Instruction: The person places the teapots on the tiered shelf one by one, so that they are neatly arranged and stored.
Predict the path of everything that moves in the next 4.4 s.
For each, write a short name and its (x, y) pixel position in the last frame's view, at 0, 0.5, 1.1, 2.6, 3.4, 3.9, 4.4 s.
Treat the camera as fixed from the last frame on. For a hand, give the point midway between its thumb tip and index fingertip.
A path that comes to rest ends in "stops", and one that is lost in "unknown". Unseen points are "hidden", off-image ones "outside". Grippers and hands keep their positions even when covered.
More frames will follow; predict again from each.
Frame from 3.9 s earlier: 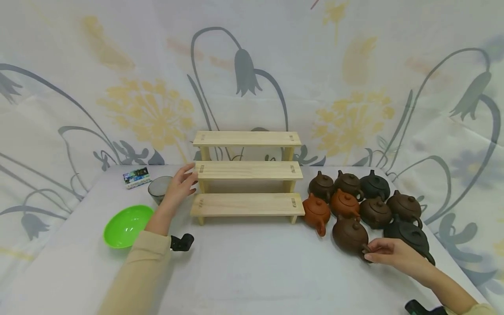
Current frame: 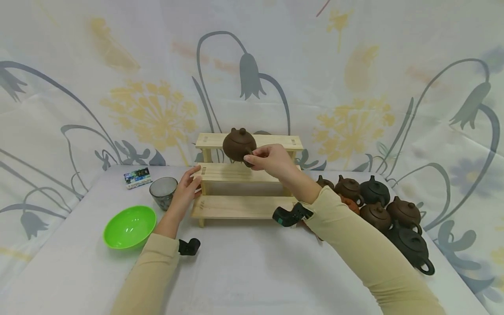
round brown clay teapot: (239, 145) (225, 133) (218, 130) stops
right hand: (249, 158) (231, 143) (219, 141) (231, 155) (275, 187) (295, 207) (314, 221)

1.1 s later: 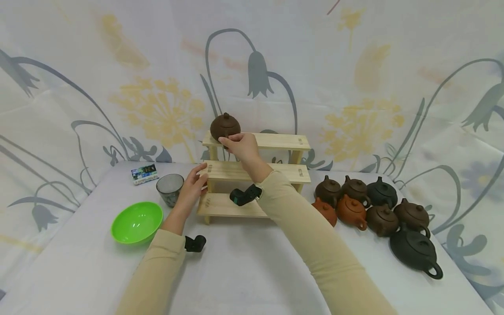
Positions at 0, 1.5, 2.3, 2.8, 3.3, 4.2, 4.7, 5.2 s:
right hand: (226, 139) (238, 153) (282, 186) (301, 207) (321, 221) (325, 235) (328, 232) (334, 228)

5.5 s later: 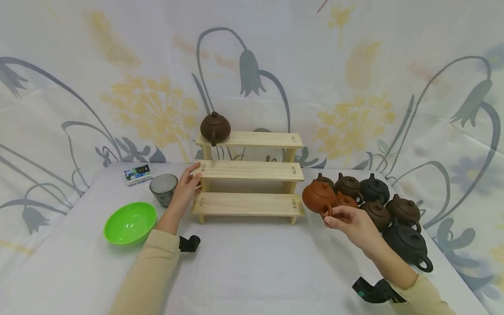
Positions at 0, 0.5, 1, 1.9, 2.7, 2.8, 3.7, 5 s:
round red clay teapot: (319, 198) (307, 178) (289, 160) (258, 137) (247, 129) stops
right hand: (326, 217) (315, 197) (295, 177) (262, 153) (249, 142) (249, 142) (270, 147) (314, 180)

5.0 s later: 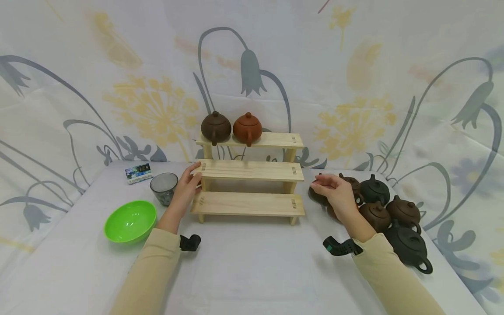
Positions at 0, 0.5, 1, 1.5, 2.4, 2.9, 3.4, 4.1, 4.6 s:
dark brown clay teapot: (317, 193) (317, 193) (317, 193) (320, 190) (320, 172) (322, 151) (309, 138) (289, 131) (278, 130)
right hand: (314, 180) (320, 195) (327, 201) (320, 202) (323, 184) (328, 163) (318, 151) (296, 141) (288, 140)

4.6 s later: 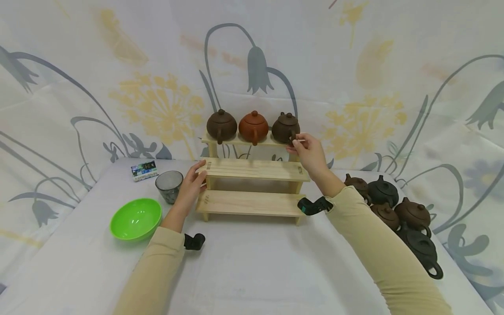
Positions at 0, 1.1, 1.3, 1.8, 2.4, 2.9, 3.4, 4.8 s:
squat orange-red clay teapot: (348, 210) (348, 210) (348, 210) (348, 210) (348, 210) (348, 210) (350, 209) (341, 191)
right hand: (294, 139) (317, 153) (325, 162) (336, 180) (353, 199) (362, 212) (363, 223) (345, 205)

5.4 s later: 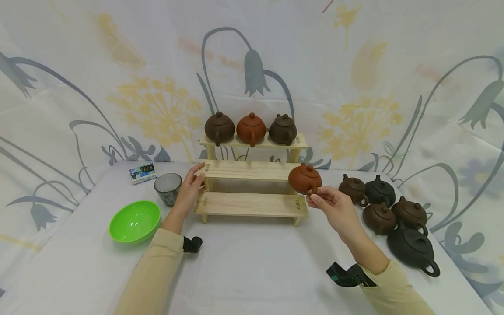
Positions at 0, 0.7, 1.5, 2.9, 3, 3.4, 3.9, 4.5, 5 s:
squat orange-red clay teapot: (305, 179) (267, 173) (232, 165) (223, 163) stops
right hand: (312, 194) (274, 188) (237, 178) (244, 178) (251, 178) (277, 181) (307, 186) (340, 193) (356, 199)

